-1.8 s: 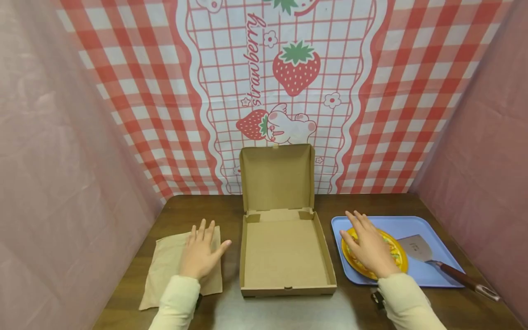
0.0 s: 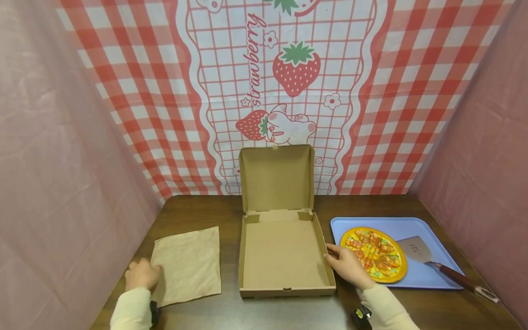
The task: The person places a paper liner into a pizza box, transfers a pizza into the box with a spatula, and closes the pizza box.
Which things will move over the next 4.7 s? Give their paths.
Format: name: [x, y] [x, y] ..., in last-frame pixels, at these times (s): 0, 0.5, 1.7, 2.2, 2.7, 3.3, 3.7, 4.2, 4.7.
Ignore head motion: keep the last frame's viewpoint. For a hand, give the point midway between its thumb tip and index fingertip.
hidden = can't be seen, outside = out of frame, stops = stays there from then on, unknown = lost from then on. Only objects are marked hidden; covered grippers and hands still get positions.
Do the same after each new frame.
brown paper liner: [186, 266] [185, 266] [186, 267] [189, 262] [192, 248] [210, 234] [237, 231] [263, 235] [274, 242]
left hand: [159, 264] [158, 267] [159, 267] [160, 260] [166, 251] [183, 237] [207, 234] [234, 235] [247, 236]

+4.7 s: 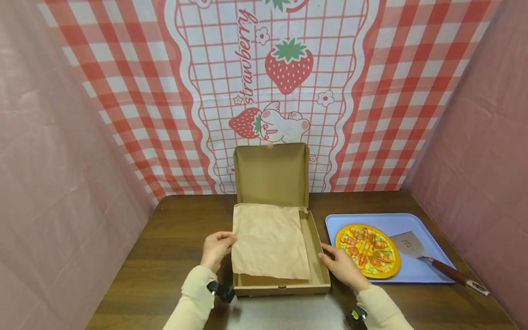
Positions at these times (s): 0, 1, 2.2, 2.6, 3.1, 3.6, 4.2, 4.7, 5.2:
brown paper liner: [269, 241] [275, 249] [276, 252] stops
left hand: [242, 236] [248, 239] [249, 244] [249, 245] [257, 236] [282, 228] [334, 240] [365, 260] [357, 266]
right hand: [324, 247] [323, 248] [321, 249] [321, 249] [321, 249] [336, 237] [416, 238] [447, 259] [451, 267]

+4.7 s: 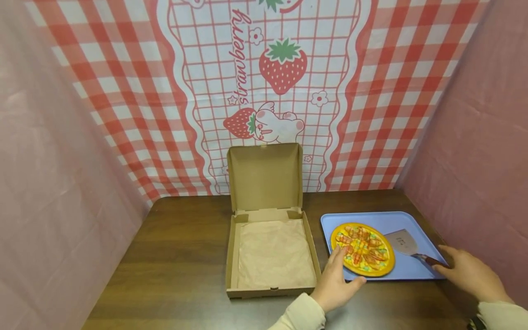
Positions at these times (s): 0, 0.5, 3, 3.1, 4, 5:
metal spatula with wooden handle: [421, 257] [421, 257] [431, 264] [432, 264] [423, 266] [394, 256]
left hand: [359, 258] [351, 264] [340, 260] stops
right hand: [439, 256] [443, 264] [456, 267] [456, 267] [451, 267] [415, 259]

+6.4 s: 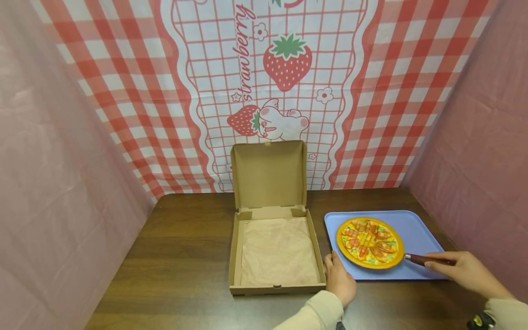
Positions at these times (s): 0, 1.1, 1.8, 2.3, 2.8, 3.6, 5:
yellow toy pizza: [370, 242] [370, 215] [336, 206] [308, 212] [289, 225] [275, 241] [272, 245]
metal spatula with wooden handle: [408, 257] [410, 231] [374, 217] [345, 221] [324, 230] [308, 243] [304, 247]
left hand: [344, 260] [345, 243] [277, 232] [237, 235] [234, 246] [238, 251] [237, 251]
right hand: [428, 259] [431, 236] [393, 221] [362, 222] [339, 231] [324, 244] [319, 247]

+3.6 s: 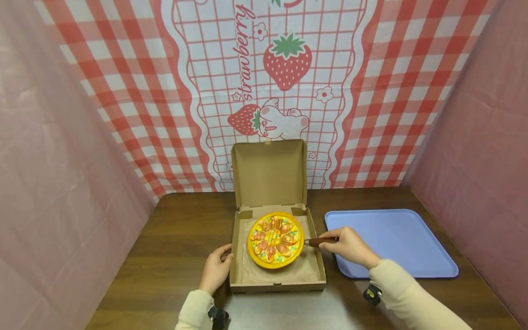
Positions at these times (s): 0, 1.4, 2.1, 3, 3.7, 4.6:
metal spatula with wooden handle: [308, 242] [304, 245] [303, 242] [306, 237] [307, 234] [309, 230]

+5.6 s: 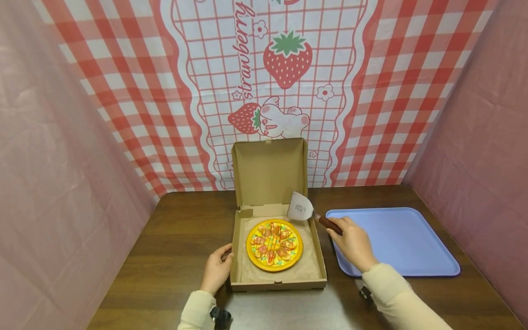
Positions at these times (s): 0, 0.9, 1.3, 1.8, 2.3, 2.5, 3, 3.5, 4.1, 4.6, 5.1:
metal spatula with wooden handle: [318, 217] [377, 219] [415, 233] [431, 253] [430, 255] [429, 255] [423, 252] stops
left hand: [239, 248] [238, 249] [238, 249] [238, 248] [238, 248] [238, 248] [238, 248] [239, 248] [230, 229] [230, 201] [235, 192]
right hand: [332, 224] [394, 225] [436, 240] [454, 257] [455, 262] [456, 262] [459, 255] [417, 232] [353, 212] [334, 187] [315, 184]

